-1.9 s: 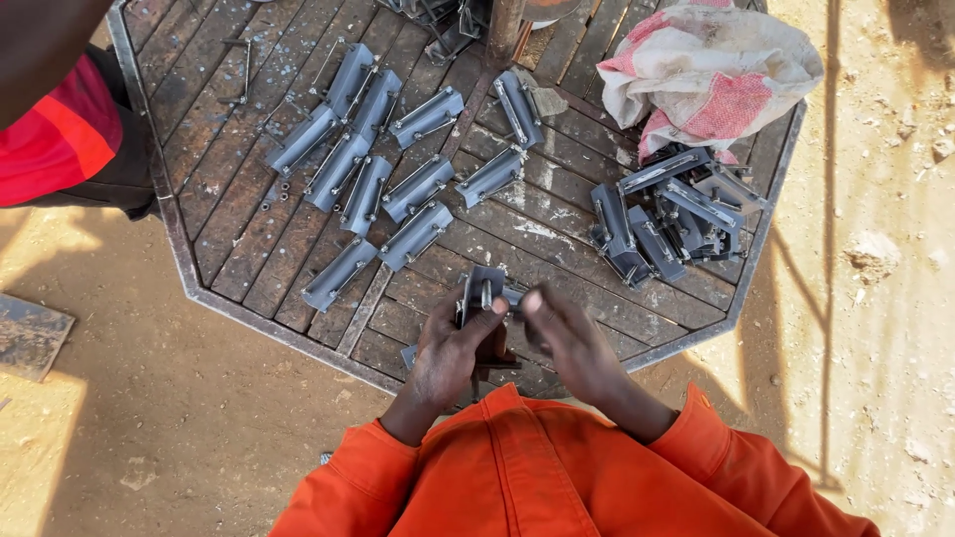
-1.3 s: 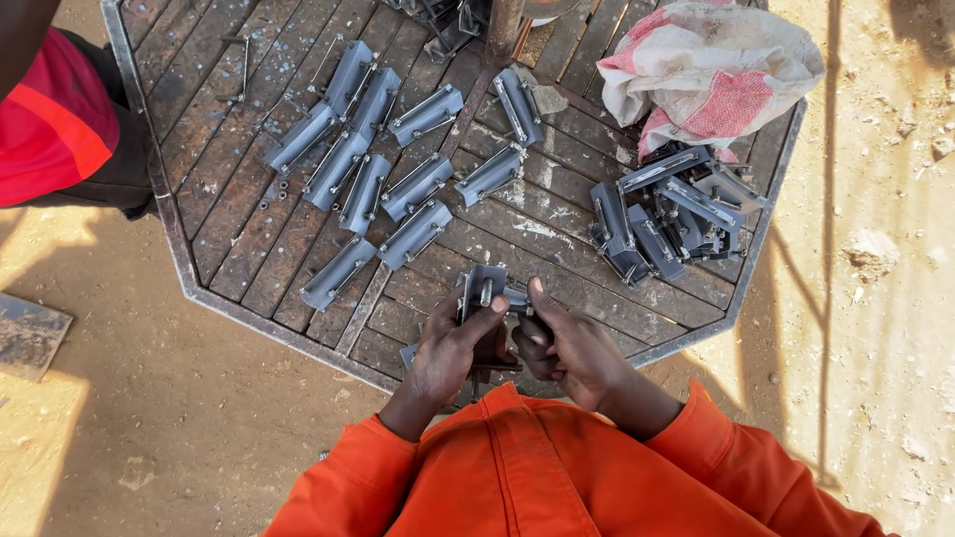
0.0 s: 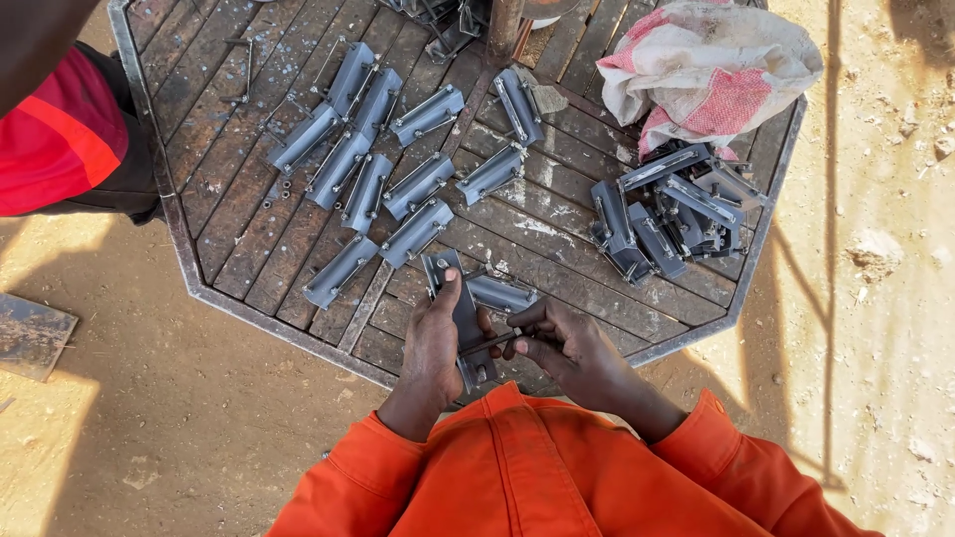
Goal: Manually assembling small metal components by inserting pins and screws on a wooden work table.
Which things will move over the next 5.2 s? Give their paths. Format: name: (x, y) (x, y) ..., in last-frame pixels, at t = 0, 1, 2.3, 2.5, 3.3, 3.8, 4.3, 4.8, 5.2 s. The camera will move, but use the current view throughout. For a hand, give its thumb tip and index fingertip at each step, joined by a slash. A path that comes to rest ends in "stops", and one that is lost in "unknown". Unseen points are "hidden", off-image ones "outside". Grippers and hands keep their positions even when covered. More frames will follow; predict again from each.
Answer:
grey metal angle bracket with bolts: (461, 318) (465, 301) (462, 299) (462, 297) (480, 288) (469, 293) (462, 303) stops
left hand: (453, 268)/(468, 294) (471, 273)/(478, 281) (457, 264)/(470, 271) (457, 261)/(469, 276) (487, 265)/(493, 271) (465, 259)/(474, 278) (452, 262)/(464, 288) (456, 265)/(466, 283) (444, 264)/(464, 274)
right hand: (519, 339)/(509, 325) (521, 310)/(521, 356) (513, 331)/(510, 324) (513, 312)/(529, 360) (512, 305)/(534, 340) (514, 324)/(522, 332) (510, 330)/(513, 334) (506, 323)/(521, 348) (535, 332)/(527, 319)

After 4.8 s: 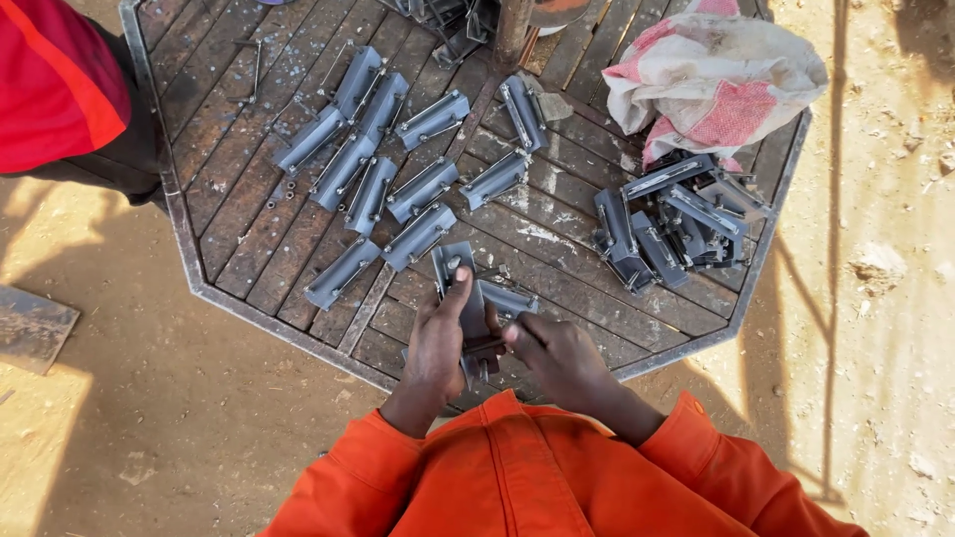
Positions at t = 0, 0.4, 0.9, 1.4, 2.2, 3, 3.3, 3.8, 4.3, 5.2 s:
grey metal angle bracket with bolts: (467, 306) (461, 303) (468, 322) (475, 338) (483, 339) (489, 335) (486, 336) (483, 335) (483, 340) (487, 342)
left hand: (459, 269)/(469, 288) (447, 268)/(467, 279) (457, 278)/(477, 294) (448, 276)/(471, 293) (460, 283)/(484, 297) (474, 286)/(495, 293) (466, 282)/(491, 291) (462, 277)/(491, 293) (464, 283)/(490, 296) (468, 288)/(492, 306)
right hand: (508, 329)/(522, 354) (537, 338)/(529, 325) (547, 293)/(530, 300) (526, 303)/(516, 291) (523, 291)/(506, 279) (530, 282)/(528, 322) (525, 277)/(519, 295) (523, 277)/(536, 318) (517, 296)/(515, 307) (532, 290)/(523, 321)

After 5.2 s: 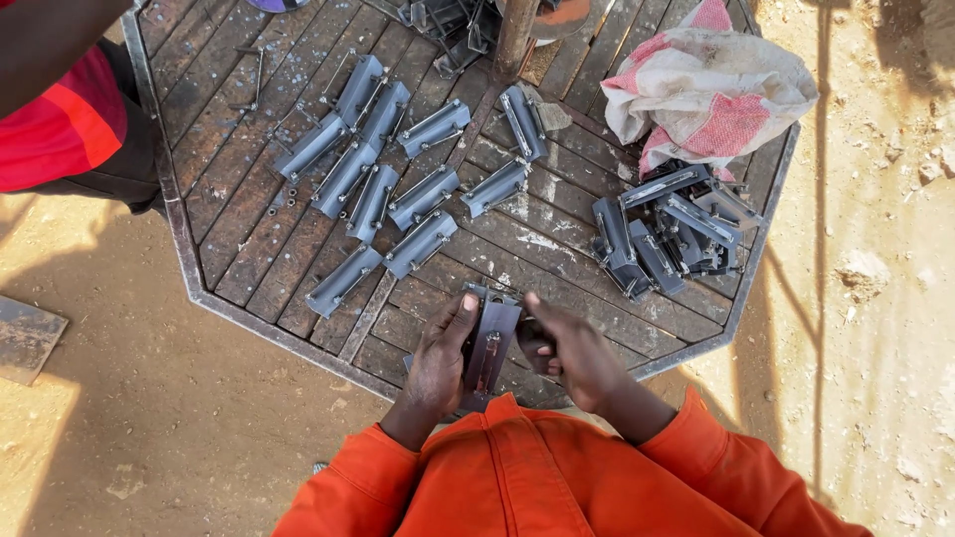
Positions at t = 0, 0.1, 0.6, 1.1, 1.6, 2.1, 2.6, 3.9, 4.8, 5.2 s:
grey metal angle bracket with bolts: (489, 351) (491, 352) (483, 360) (464, 383) (436, 354) (468, 342) (497, 332) (521, 314) (544, 321) (555, 321)
left hand: (470, 297)/(494, 315) (469, 300)/(493, 321) (463, 306)/(486, 327) (434, 331)/(460, 355) (440, 331)/(412, 324) (481, 308)/(458, 295) (520, 290)/(482, 278) (535, 276)/(503, 259) (572, 283)/(522, 253) (577, 286)/(535, 252)
right hand: (533, 299)/(524, 330) (526, 304)/(520, 326) (520, 333)/(513, 323) (518, 333)/(506, 360) (494, 384)/(489, 374) (522, 402)/(510, 380) (549, 386)/(540, 383) (594, 343)/(590, 348) (602, 333)/(617, 370) (609, 332)/(631, 367)

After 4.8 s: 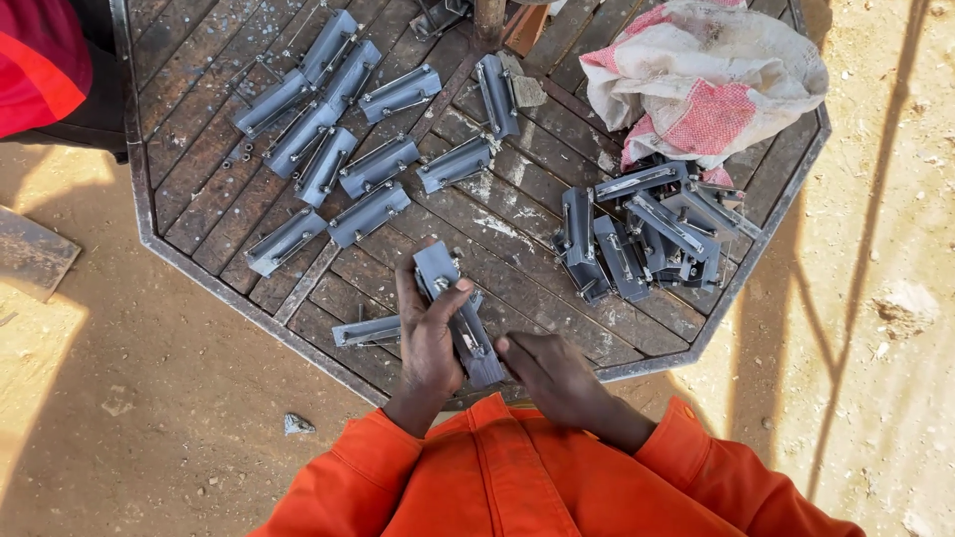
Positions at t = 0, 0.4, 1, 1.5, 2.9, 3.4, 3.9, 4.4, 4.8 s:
grey metal angle bracket with bolts: (458, 313) (470, 315) (553, 275) hidden (567, 230) stops
grey metal angle bracket with bolts: (497, 95) (497, 95) (497, 95) (497, 95) (373, 282) (358, 319) (331, 339) (328, 346) (327, 369)
flat grey-beige stone piece: (525, 90) (525, 90) (525, 90) (525, 90) (317, 215) (283, 217) (504, 366) (393, 325) (393, 325)
left hand: (465, 278)/(425, 238) (473, 281)/(439, 239) (552, 284)/(512, 247) (452, 315)/(455, 301) (298, 231)/(297, 255) (263, 286)/(277, 293) (188, 306)/(247, 290) (184, 317)/(222, 333) (207, 331)/(225, 348)
right hand: (505, 335)/(516, 377) (515, 335)/(530, 376) (553, 315)/(574, 281) (535, 201)/(556, 195) (345, 299)/(365, 271) (330, 245)/(365, 224) (537, 384)/(528, 332) (224, 350)/(241, 347) (232, 199)/(244, 182)

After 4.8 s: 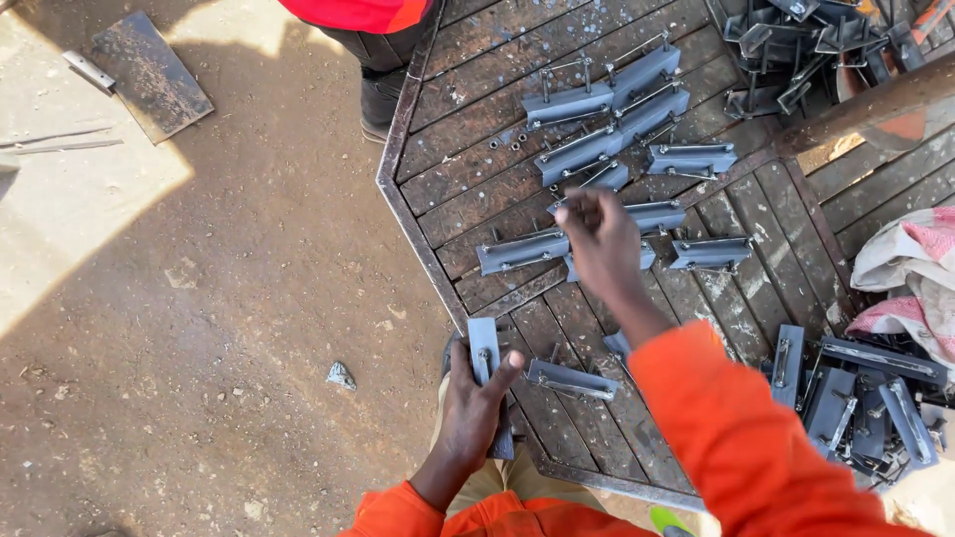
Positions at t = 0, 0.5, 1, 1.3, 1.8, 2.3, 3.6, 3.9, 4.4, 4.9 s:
grey metal angle bracket with bolts: (489, 385) (462, 412) (455, 399) (460, 404) (469, 407) (476, 409) (480, 379) (516, 378) (588, 416) (639, 452)
small metal nuts: (512, 143) (512, 143) (506, 138) (499, 145) hidden hidden hidden (607, 361) (706, 423) (792, 485)
left hand: (518, 355)/(492, 363) (478, 374)/(455, 349) (471, 356)/(458, 348) (476, 363)/(461, 356) (490, 367)/(473, 364) (498, 371)/(481, 366) (494, 340)/(495, 345) (498, 333)/(546, 343) (590, 422)/(577, 372) (671, 412)/(690, 402)
right hand: (560, 214)/(569, 199) (535, 159)/(514, 140) (529, 126)/(517, 118) (487, 154)/(503, 137) (497, 137)/(510, 148) (504, 179)/(519, 160) (555, 273)/(551, 260) (566, 355)/(565, 338) (671, 409)/(663, 382) (759, 458)/(753, 437)

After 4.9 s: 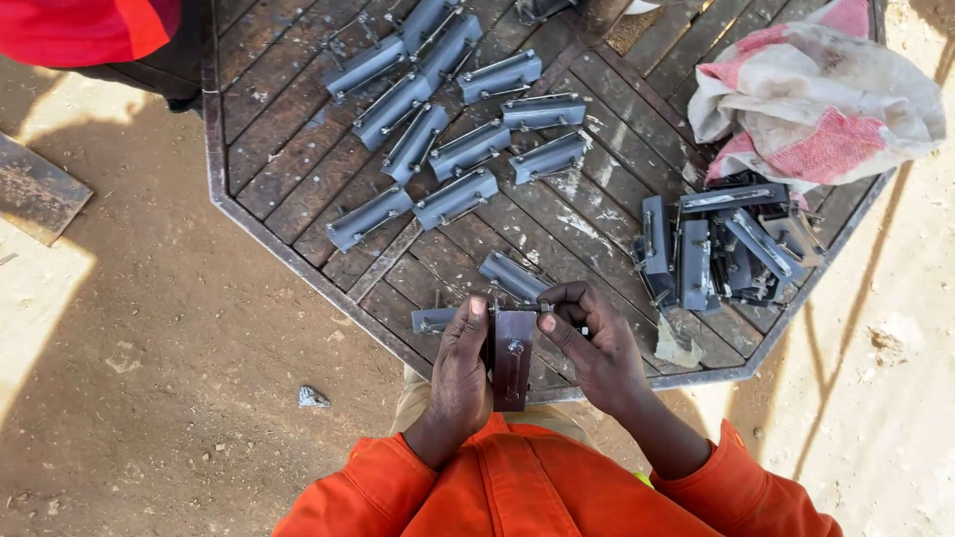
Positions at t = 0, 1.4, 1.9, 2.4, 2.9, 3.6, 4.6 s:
grey metal angle bracket with bolts: (510, 358) (551, 389) (483, 398) (458, 425) (466, 426) (446, 368) (431, 340)
left hand: (481, 307)/(507, 294) (518, 320)/(547, 329) (464, 328)/(484, 357) (444, 347)/(476, 375) (456, 350)/(484, 371) (398, 306)/(452, 329) (446, 306)/(430, 281)
right hand: (540, 316)/(537, 300) (591, 349)/(579, 354) (535, 333)/(520, 377) (511, 362)/(502, 400) (509, 380)/(497, 396) (532, 388)/(507, 375) (478, 397)/(473, 373)

